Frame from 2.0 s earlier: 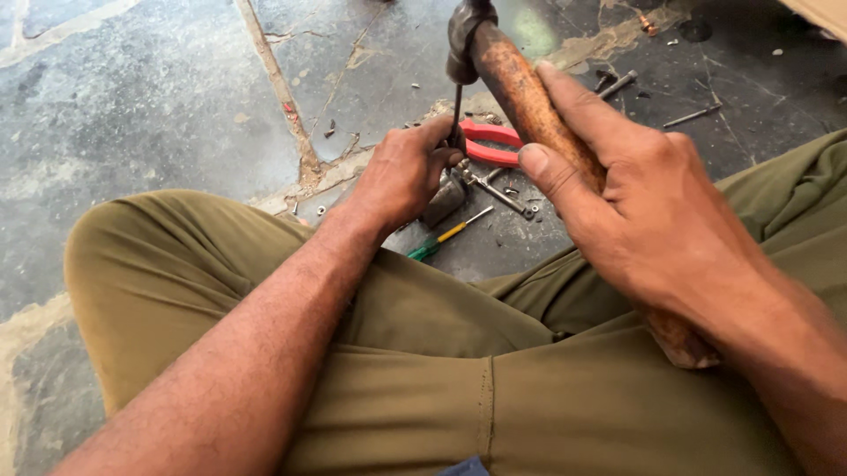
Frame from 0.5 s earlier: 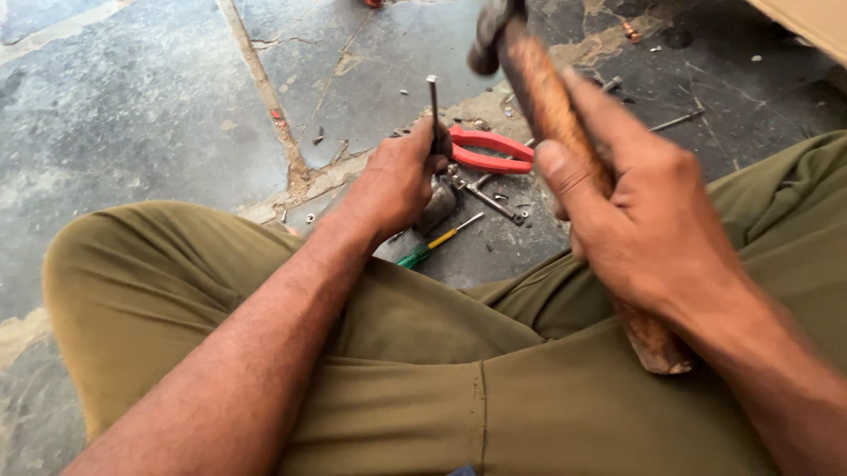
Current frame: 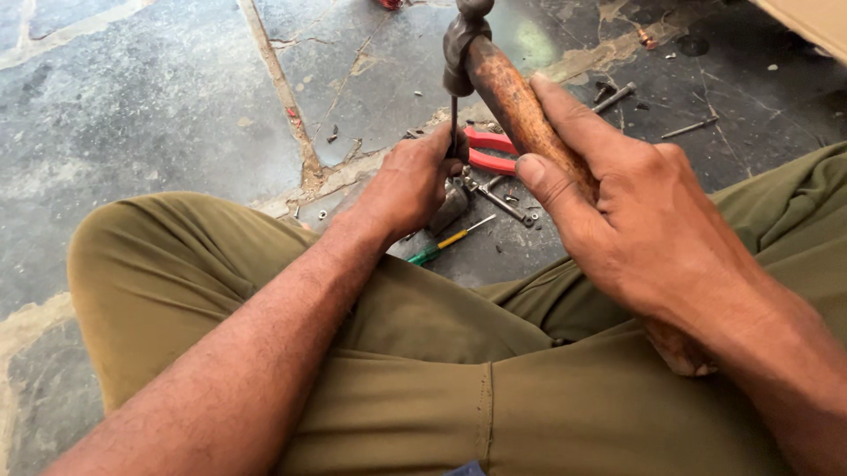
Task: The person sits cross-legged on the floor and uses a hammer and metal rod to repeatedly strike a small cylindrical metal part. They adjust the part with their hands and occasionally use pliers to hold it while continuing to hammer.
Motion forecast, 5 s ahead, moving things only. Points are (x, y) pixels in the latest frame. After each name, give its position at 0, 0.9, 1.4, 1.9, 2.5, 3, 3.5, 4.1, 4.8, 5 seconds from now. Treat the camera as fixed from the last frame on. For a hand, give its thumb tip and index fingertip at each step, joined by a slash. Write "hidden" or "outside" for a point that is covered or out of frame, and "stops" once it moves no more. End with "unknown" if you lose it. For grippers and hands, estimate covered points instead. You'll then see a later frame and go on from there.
ball-peen hammer with wooden handle: (553, 152) (584, 145) (589, 129) (755, 274) (598, 108) (518, 130) (499, 129) stops
metal punch rod: (454, 130) (433, 112) (457, 120) (460, 121) (436, 118) (443, 83) (508, 95) (509, 120) (503, 137) (513, 133)
cylindrical metal solenoid part: (449, 208) (449, 208) (449, 208) (449, 208) (449, 208) (449, 208) (422, 181) (438, 135) (412, 85) (409, 103)
left hand: (451, 163)/(455, 144) (446, 155)/(445, 143) (458, 163)/(460, 148) (456, 164)/(461, 152) (447, 155)/(445, 149) (449, 130)/(442, 133) (463, 155)/(430, 118) (441, 104)/(427, 100) (368, 19)/(410, 49) (366, 20)/(404, 42)
right hand: (533, 172)/(555, 86) (547, 168)/(573, 87) (554, 150)/(587, 54) (562, 122)/(574, 22) (565, 122)/(584, 57) (506, 140)/(523, 114) (539, 48)/(519, 85) (494, 141)/(525, 149) (475, 158)/(519, 159) (475, 142)/(523, 155)

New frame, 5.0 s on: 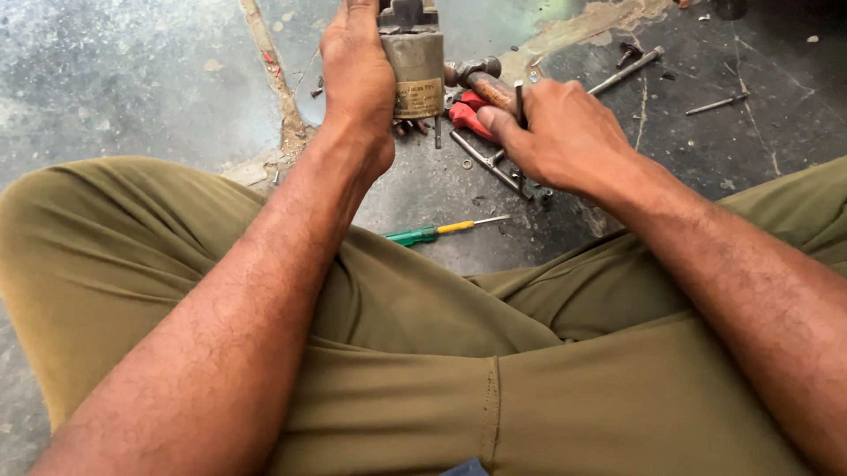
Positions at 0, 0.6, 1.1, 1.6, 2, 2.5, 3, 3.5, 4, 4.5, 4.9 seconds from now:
metal punch rod: (520, 108) (552, 59) (500, 100) (595, 30) (545, 87) (559, 64) (538, 86) (590, 64) (537, 77) (531, 91) (505, 182)
cylindrical metal solenoid part: (413, 71) (403, 88) (414, 92) (449, 101) (445, 110) (445, 104) (453, 104) (441, 126) (451, 167) (440, 183) (438, 181)
left hand: outside/(403, 2) outside/(406, 35) outside/(410, 59) (491, 69)/(445, 54) (479, 114)/(464, 84) (478, 113)/(467, 75) (481, 125)/(473, 89) (456, 163)/(414, 101) (457, 204)/(472, 123) (443, 147)/(461, 114) (451, 193)/(448, 151)
right hand: (478, 118)/(529, 132) (530, 41)/(509, 33) (468, 88)/(456, 71) (549, 26)/(517, 47) (503, 80)/(477, 95) (530, 56)/(491, 82) (540, 62)/(497, 86) (559, 54)/(535, 73) (505, 57)/(490, 110) (496, 83)/(504, 125) (494, 132)/(522, 104)

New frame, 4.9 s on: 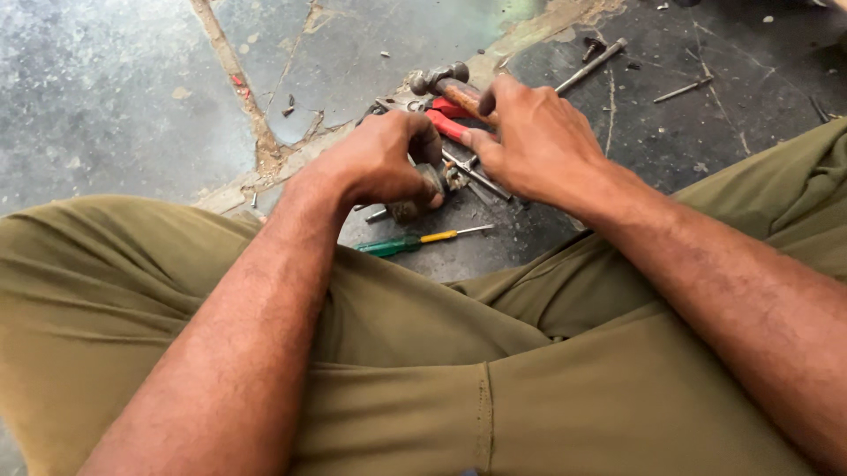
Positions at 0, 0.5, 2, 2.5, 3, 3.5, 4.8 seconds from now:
right hand: (466, 141)/(491, 112) (446, 198)/(443, 160) (449, 157)/(465, 136) (437, 188)/(445, 162) (463, 169)/(457, 164) (447, 176)/(455, 168) (465, 182)/(474, 170)

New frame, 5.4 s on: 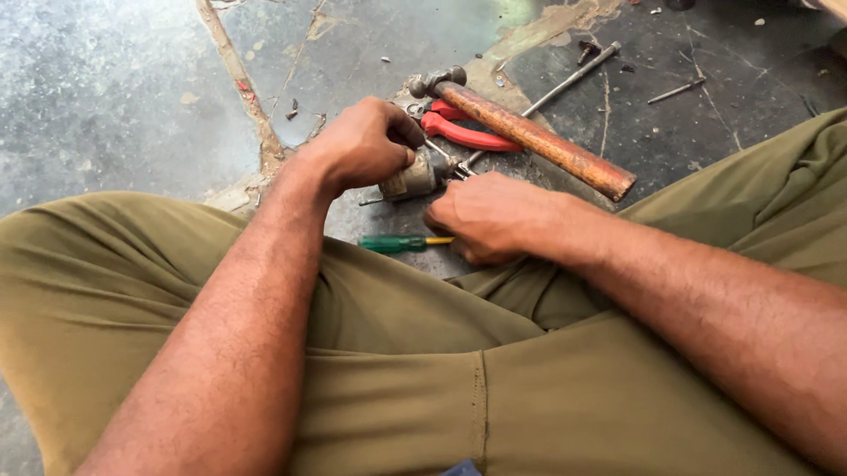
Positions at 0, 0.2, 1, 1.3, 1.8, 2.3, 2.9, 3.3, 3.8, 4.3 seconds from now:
ball-peen hammer with wooden handle: (523, 132) (523, 132) (523, 132) (523, 132) (523, 132) (523, 132) (508, 115) (511, 117) (661, 130) (730, 244)
metal punch rod: hidden hidden (471, 178) (465, 150) (453, 91) (423, 82) (412, 97) (432, 112) (440, 121) (441, 119)
cylindrical metal solenoid part: (410, 177) (436, 182) stops
green and yellow screwdriver: (423, 242) (446, 194) (467, 229) stops
left hand: (403, 158)/(415, 142) (405, 127)/(409, 115) (401, 115)/(393, 110) (402, 113)/(394, 111) (425, 101)/(421, 113) (441, 104)/(446, 109) (437, 120)/(420, 117) (442, 130)/(428, 119) (449, 144)/(444, 130) (448, 143)/(448, 127)
right hand: (460, 250)/(455, 235) (481, 212)/(481, 198) (504, 193)/(498, 174) (495, 194)/(486, 155) (475, 145)/(476, 131) (453, 133)/(458, 118) (488, 149)/(506, 98) (503, 142)/(508, 111) outside/(556, 39) (622, 11)/(615, 58)

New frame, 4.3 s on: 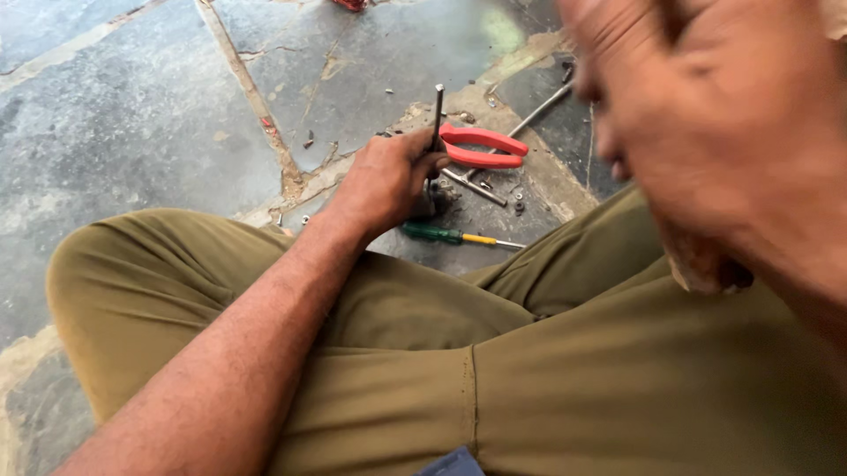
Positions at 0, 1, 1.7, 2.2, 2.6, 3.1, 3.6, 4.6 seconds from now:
ball-peen hammer with wooden handle: (688, 245) (634, 241) (486, 137) (418, 110) stops
metal punch rod: (435, 136) (446, 145) (436, 134) (440, 125) (450, 123) (448, 137) (440, 130) (451, 130)
cylindrical metal solenoid part: (422, 202) (422, 202) (414, 200) (422, 200) (433, 204) (437, 203) (439, 192) (434, 202)
left hand: (443, 158)/(443, 143) (451, 168)/(452, 150) (424, 207)/(419, 168) (425, 221)/(423, 188) (438, 227)/(435, 189) (461, 233)/(425, 202) (465, 219)/(422, 205) (443, 239)/(426, 186)
right hand: (583, 32)/(588, 74) (513, 94)/(516, 58) (472, 147)/(482, 125) (428, 85)/(432, 123) (436, 78)/(442, 122) (437, 100)/(439, 134) (428, 104)/(440, 122) (441, 98)/(445, 127)

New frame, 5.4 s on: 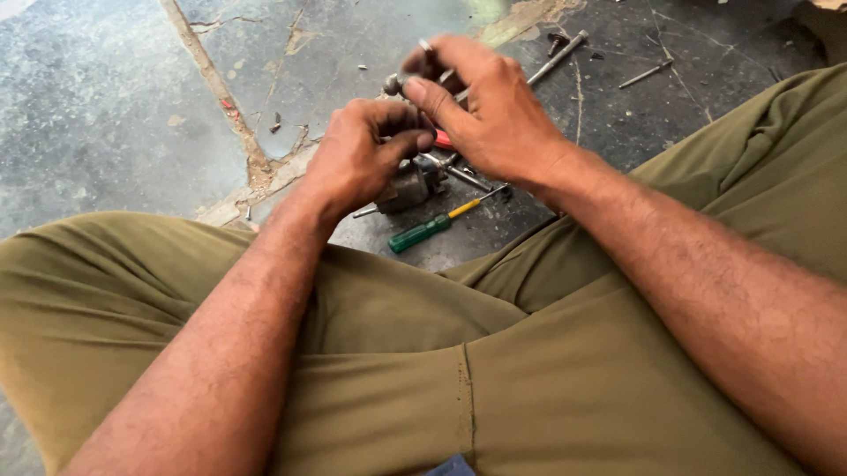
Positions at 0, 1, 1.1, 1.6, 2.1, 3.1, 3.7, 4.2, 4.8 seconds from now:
ball-peen hammer with wooden handle: (397, 86) (493, 104) (499, 67) (562, 80) (610, 39) (586, 57) (569, 87) (622, 38) (557, 130)
metal punch rod: (430, 112) (417, 100) (416, 104) (413, 107) (418, 110) (412, 109) (411, 109) (421, 114) (409, 109)
right hand: (420, 89)/(427, 83) (456, 72)/(468, 64) (458, 31)/(468, 13) (511, 98)/outside (567, 76)/outside (536, 26)/(556, 29) (523, 87)/outside (525, 135)/(533, 42) (531, 140)/(535, 50)

